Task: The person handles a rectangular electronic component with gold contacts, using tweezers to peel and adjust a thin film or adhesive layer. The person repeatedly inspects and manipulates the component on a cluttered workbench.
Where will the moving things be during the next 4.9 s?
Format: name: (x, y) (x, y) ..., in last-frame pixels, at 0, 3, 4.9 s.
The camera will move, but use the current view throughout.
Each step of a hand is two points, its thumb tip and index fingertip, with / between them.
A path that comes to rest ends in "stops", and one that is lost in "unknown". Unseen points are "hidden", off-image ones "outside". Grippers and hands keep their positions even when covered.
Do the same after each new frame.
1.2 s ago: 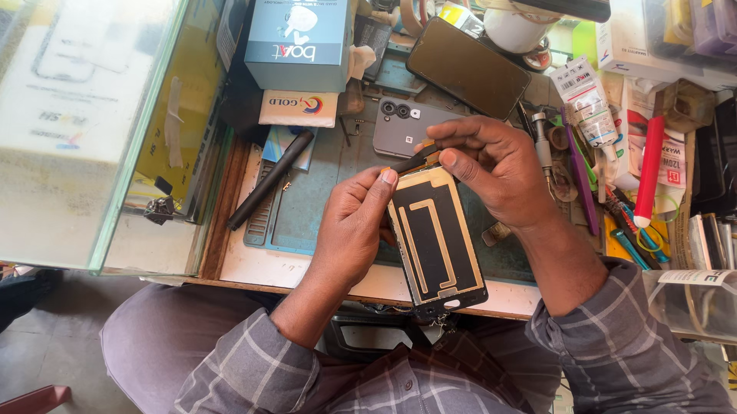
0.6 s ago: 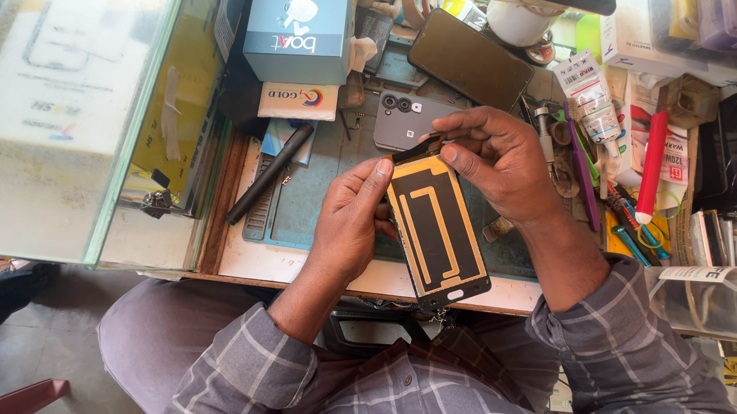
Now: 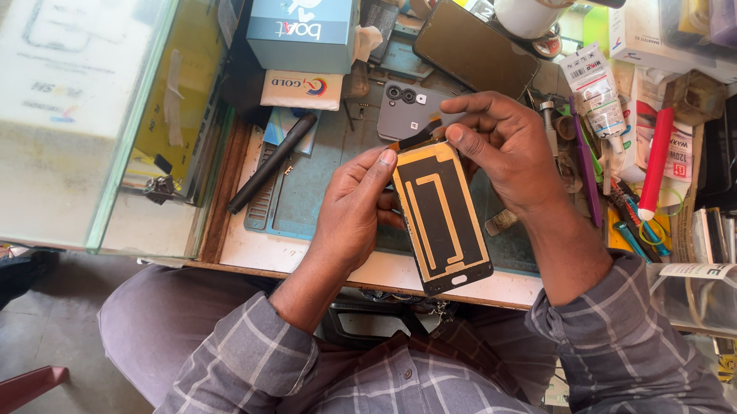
phone display panel with gold-patterned back: (441, 216) (44, 405) (50, 283)
left hand: (386, 155)/(412, 159) (78, 407)/outside (76, 292)/(15, 295)
right hand: (453, 133)/(446, 109) (451, 89)/(434, 78) (464, 101)/(458, 96)

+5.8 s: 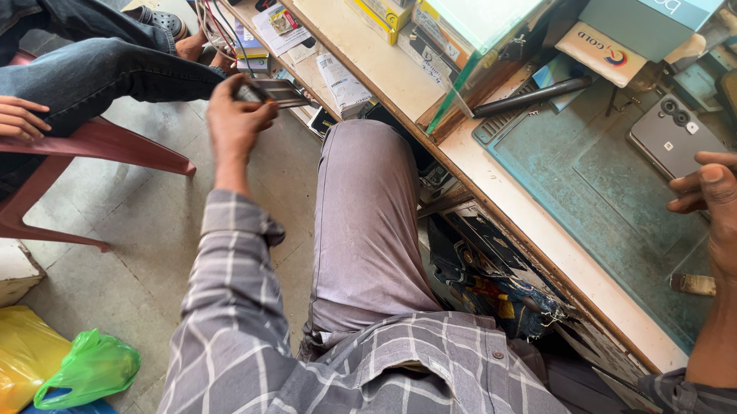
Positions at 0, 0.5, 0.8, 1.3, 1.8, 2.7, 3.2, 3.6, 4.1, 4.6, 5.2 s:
phone display panel with gold-patterned back: (274, 93) (217, 88) (227, 78) (476, 221) outside outside outside outside outside outside (730, 160)
left hand: (272, 103)/(239, 73) (207, 138)/(157, 93) (211, 137)/(155, 78) (378, 253)/(401, 137) (669, 201)/(705, 114) (664, 166)/(684, 111) (654, 163)/(673, 106) (650, 164)/(671, 105) (648, 161)/(669, 101) (673, 135)/(680, 90) (652, 97)/(657, 102)
right hand: (707, 174)/(698, 172) (698, 174)/(692, 175) (697, 176)/(691, 176) (706, 190)/(689, 183) outside outside outside outside outside outside outside

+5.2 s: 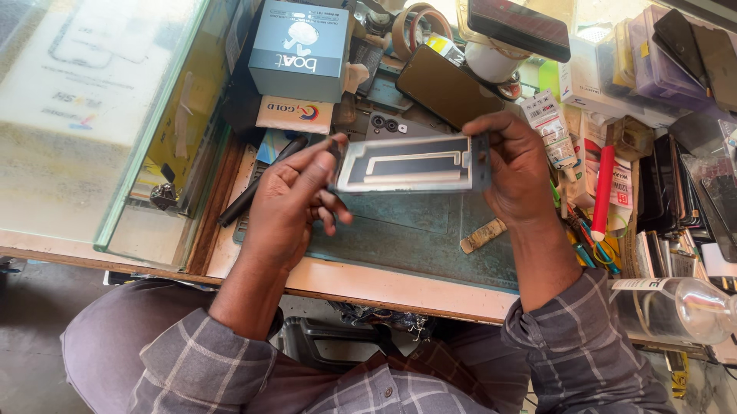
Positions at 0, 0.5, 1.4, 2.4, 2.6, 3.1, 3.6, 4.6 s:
phone display panel with gold-patterned back: (412, 164) (409, 137) (400, 169) (410, 215) (405, 215) stops
left hand: (326, 157)/(345, 139) (342, 173)/(348, 156) (320, 191)/(353, 149) (372, 205)/(365, 168) (360, 194)/(367, 163) (356, 194)/(358, 169) (353, 192)/(353, 181) (357, 197)/(362, 174)
right hand: (484, 148)/(472, 128) (479, 136)/(476, 130) (470, 142)/(461, 148) (443, 211)/(446, 201) (443, 210)/(442, 198) (443, 210)/(443, 199) (443, 209)/(440, 196) (443, 205)/(439, 192)

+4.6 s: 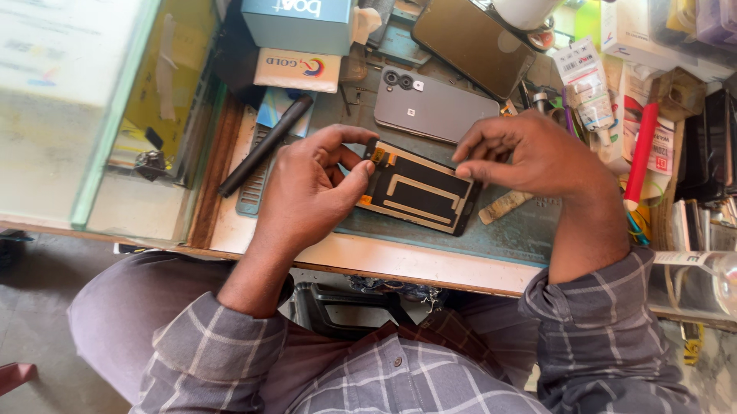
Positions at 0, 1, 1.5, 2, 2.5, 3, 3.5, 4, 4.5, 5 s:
silver metal tweezers: hidden (528, 122) (612, 75) (500, 126) (509, 133) (528, 115) (476, 147) (470, 147) (460, 149) (463, 144)
left hand: (367, 165)/(373, 138) (373, 156)/(375, 143) (364, 177)/(365, 153) (361, 183)/(356, 167) (363, 172)/(371, 159) (366, 167)/(367, 154) (398, 216)/(396, 167) (399, 217)/(392, 169) (403, 225)/(386, 166) (406, 231)/(385, 166)
right hand: (462, 173)/(458, 159) (532, 151)/(546, 145) (609, 77)/(616, 78) (473, 123)/(484, 105) (471, 127)/(476, 115) (485, 126)/(480, 120) (433, 161)/(431, 149) (431, 163)/(426, 154) (422, 166)/(420, 153) (424, 161)/(421, 150)

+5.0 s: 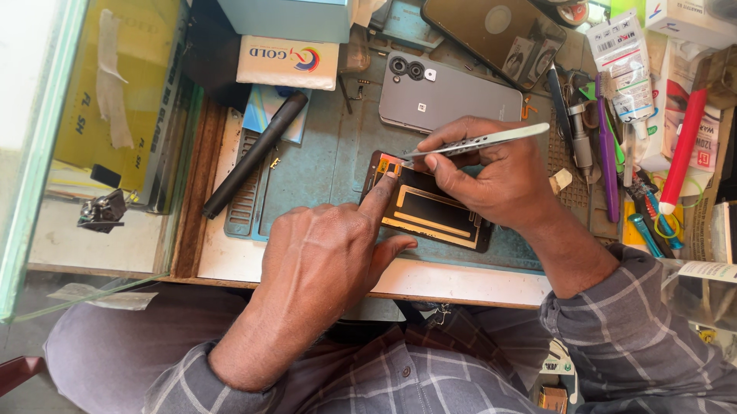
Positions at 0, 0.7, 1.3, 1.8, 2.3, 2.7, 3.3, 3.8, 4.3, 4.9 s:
phone display panel with gold-patterned back: (428, 201) (428, 202) (427, 203) (427, 202) (429, 204) (426, 213) (416, 214) (405, 218) (416, 228) (408, 230)
silver metal tweezers: (477, 143) (473, 147) (471, 146) (474, 144) (479, 147) (563, 124) (465, 159) (414, 195) (419, 190) (494, 173)
left hand: (409, 246)/(385, 170) (410, 249)/(387, 166) (408, 250)/(382, 166) (407, 248)/(386, 166) (405, 247)/(388, 166) (390, 226)/(377, 181) (380, 242)/(354, 195) (379, 248)/(359, 182) (381, 235)/(359, 188) (377, 225)/(348, 213)
right hand: (430, 163)/(426, 149) (428, 169)/(423, 154) (425, 168)/(421, 152) (428, 164)/(424, 150) (431, 163)/(429, 148) (508, 125)/(488, 129) (461, 161)/(442, 165) (394, 195)/(382, 167) (387, 186)/(384, 172) (424, 188)/(456, 182)

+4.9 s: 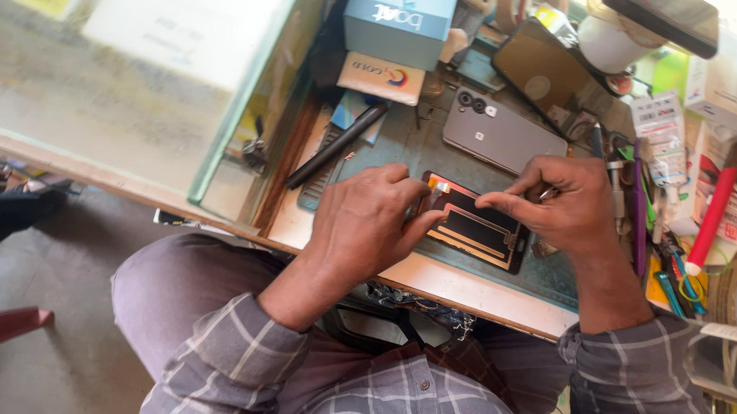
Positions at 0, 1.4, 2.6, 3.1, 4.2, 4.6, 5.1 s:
phone display panel with gold-patterned back: (473, 223) (475, 226) (486, 235) (486, 235) (482, 234) (484, 230) (491, 226)
silver metal tweezers: (546, 194) (484, 191) (530, 209) (531, 209) (544, 238) (517, 200) (499, 215)
left hand: (443, 219)/(418, 205) (434, 199)/(433, 182) (470, 246)/(462, 223) (469, 244)/(458, 226) (451, 226)/(450, 211) (448, 218)/(449, 207) (452, 214)/(450, 199)
right hand: (482, 199)/(509, 199) (452, 207)/(456, 169) (479, 195)/(487, 187) (477, 198)/(491, 178) (514, 197)/(516, 172) (492, 177)/(472, 163) (472, 197)/(472, 181)

